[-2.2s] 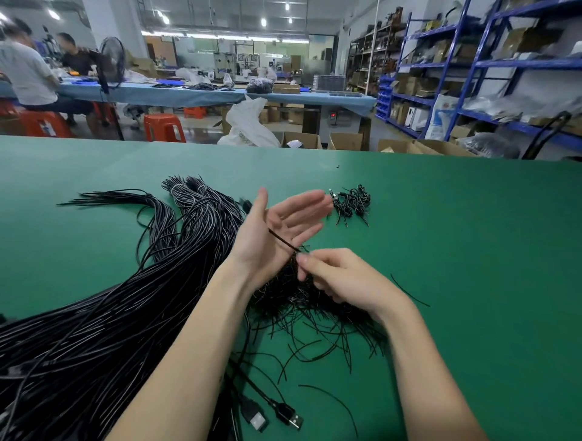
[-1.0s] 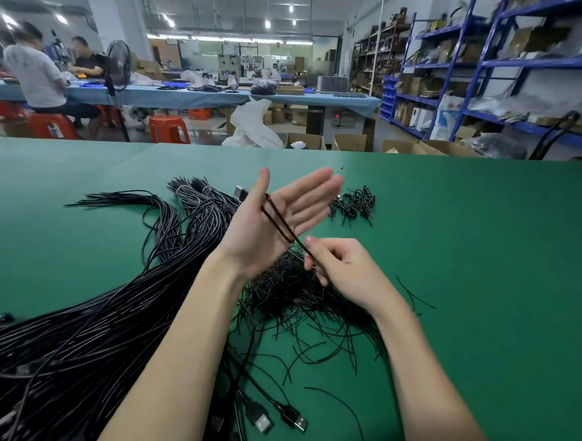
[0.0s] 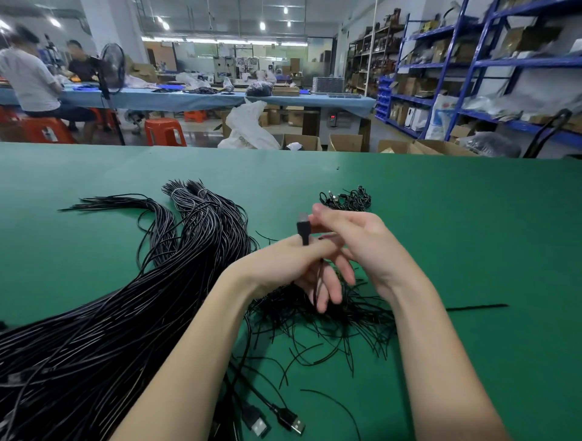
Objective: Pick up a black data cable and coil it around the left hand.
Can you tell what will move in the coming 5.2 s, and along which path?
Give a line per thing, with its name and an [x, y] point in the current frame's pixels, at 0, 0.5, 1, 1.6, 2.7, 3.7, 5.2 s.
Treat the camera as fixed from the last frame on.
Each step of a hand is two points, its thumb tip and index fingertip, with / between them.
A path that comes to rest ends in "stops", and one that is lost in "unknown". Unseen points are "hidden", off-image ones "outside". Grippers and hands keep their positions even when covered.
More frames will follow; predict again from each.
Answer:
black USB data cable: [314, 259] [314, 246] [303, 244] [293, 232] [275, 204] [286, 208] [333, 235]
left hand: [344, 237]/[349, 282] [354, 255]/[360, 288] [303, 206]/[334, 226] [292, 192]/[338, 196] [294, 199]/[311, 198] [305, 212]/[319, 218] [344, 243]/[336, 264]
right hand: [311, 205]/[300, 225] [307, 212]/[306, 209] [329, 222]/[313, 237] [304, 247]/[303, 273] [309, 232]/[303, 231] [326, 222]/[316, 220] [316, 222]/[331, 242]

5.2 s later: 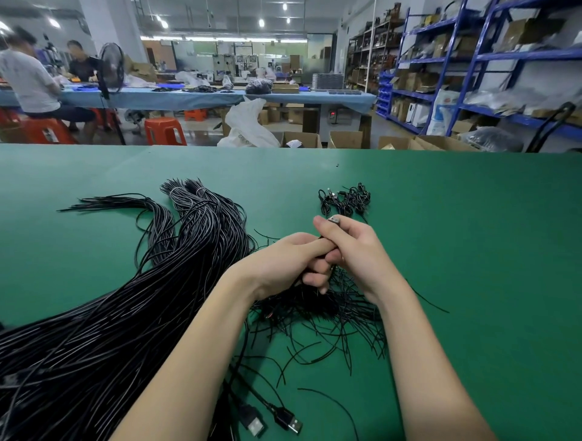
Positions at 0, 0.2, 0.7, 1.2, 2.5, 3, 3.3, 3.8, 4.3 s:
black USB data cable: [329, 233] [334, 254] [321, 242] [322, 240] [325, 238] [322, 252] [324, 247] [321, 248] [314, 247]
left hand: [341, 241]/[332, 263] [338, 234]/[333, 257] [306, 218]/[313, 235] [313, 219]/[317, 239] [331, 240]/[330, 256] [328, 244]/[340, 255] [326, 241]/[335, 255] [329, 249]/[332, 260] [316, 242]/[322, 255]
right hand: [313, 220]/[327, 240] [316, 214]/[326, 236] [317, 228]/[319, 218] [329, 225]/[328, 226] [320, 225]/[317, 239] [326, 223]/[316, 237] [322, 216]/[313, 224] [323, 213]/[312, 221] [329, 215]/[311, 229]

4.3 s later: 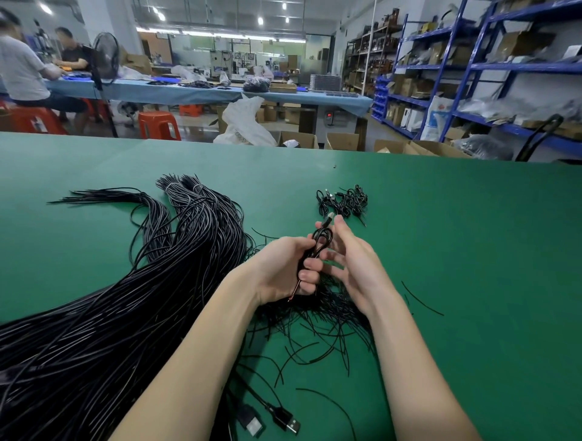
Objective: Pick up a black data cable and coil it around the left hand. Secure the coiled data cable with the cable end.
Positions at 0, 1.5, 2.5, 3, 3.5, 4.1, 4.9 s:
black USB data cable: [315, 247] [299, 229] [293, 230] [305, 232] [314, 238] [320, 238] [330, 244]
black twist tie: hidden hidden [312, 264] [313, 240] [313, 244] [310, 237] [320, 235]
left hand: [318, 242]/[324, 256] [296, 231]/[304, 242] [294, 228]/[306, 237] [300, 234]/[309, 249] [307, 241]/[314, 253] [311, 242]/[310, 250] [320, 240]/[318, 257]
right hand: [331, 216]/[312, 229] [314, 261]/[320, 259] [310, 266]/[314, 268] [325, 245]/[314, 234] [321, 246]/[317, 243] [314, 249]/[316, 250] [319, 253]/[323, 257]

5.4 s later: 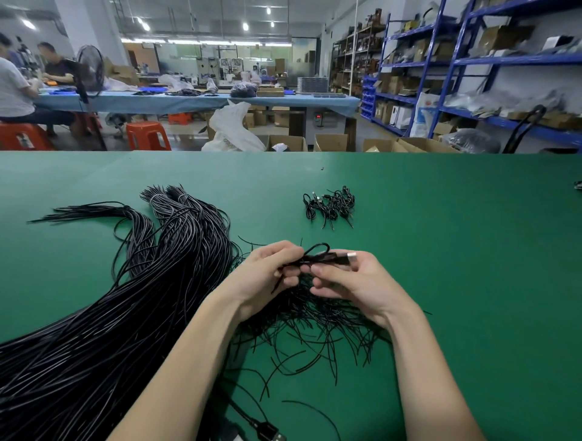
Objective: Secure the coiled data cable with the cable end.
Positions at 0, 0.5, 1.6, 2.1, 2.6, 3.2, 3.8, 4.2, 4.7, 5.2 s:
black USB data cable: [307, 260] [313, 278] [303, 235] [304, 239] [305, 239] [309, 234] [300, 246] stops
black twist tie: [303, 260] [313, 278] [306, 228] [308, 234] [310, 241] [309, 233] [301, 241] [297, 244] [303, 245] [305, 249]
left hand: [308, 251]/[306, 260] [311, 284]/[308, 285] [309, 234]/[306, 231] [306, 240]/[308, 238] [309, 247]/[307, 243] [313, 241]/[306, 237] [305, 242]/[311, 250] [296, 249]/[302, 244] [304, 257]/[308, 246] [300, 251]/[304, 236]
right hand: [312, 272]/[308, 263] [314, 277]/[328, 265] [313, 235]/[313, 230] [314, 238]/[312, 235] [314, 247]/[313, 247] [310, 227]/[312, 237] [302, 240]/[305, 243] [298, 243]/[303, 246] [303, 241]/[304, 250] [309, 251]/[307, 255]

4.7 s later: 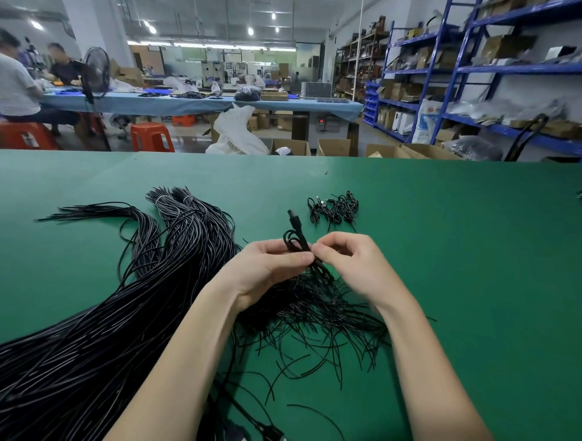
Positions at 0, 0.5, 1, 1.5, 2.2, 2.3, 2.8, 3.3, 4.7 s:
black USB data cable: [306, 250] [303, 251] [300, 250] [304, 251] [295, 252] [294, 253] [290, 245] [295, 243] [296, 250]
black twist tie: [310, 249] [312, 254] [305, 251] [308, 253] [297, 257] [297, 259] [293, 245] [300, 239] [301, 248]
left hand: [312, 262]/[316, 251] [308, 256]/[311, 241] [305, 256]/[298, 243] [308, 256]/[305, 244] [294, 257]/[293, 250] [297, 259]/[295, 253] [297, 247]/[298, 246] [303, 241]/[303, 240] [303, 249]/[305, 248]
right hand: [310, 245]/[311, 254] [316, 256]/[314, 259] [303, 253]/[309, 248] [305, 257]/[306, 261] [295, 262]/[294, 267] [296, 263]/[295, 269] [296, 247]/[299, 249] [305, 241]/[305, 235] [303, 257]/[306, 251]

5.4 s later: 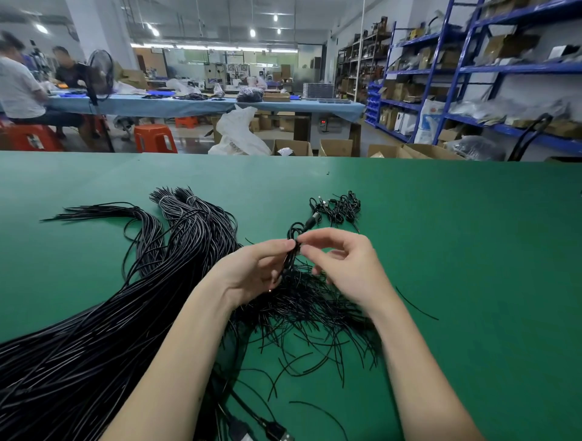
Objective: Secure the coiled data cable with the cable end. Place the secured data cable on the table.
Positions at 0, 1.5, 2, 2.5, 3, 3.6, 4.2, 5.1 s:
black USB data cable: [294, 247] [295, 247] [289, 246] [287, 245] [296, 244] [297, 211] stops
left hand: [297, 249]/[298, 248] [298, 246]/[292, 239] [295, 244]/[300, 235] [291, 246]/[291, 234] [277, 236]/[273, 229] [282, 252]/[283, 251] [283, 258]/[287, 257] [282, 260]/[286, 259]
right hand: [303, 249]/[301, 242] [306, 245]/[304, 250] [296, 261]/[297, 245] [296, 259]/[301, 243] [301, 255]/[309, 245] [299, 215]/[306, 208] [281, 226]/[292, 220] [293, 264]/[290, 261]

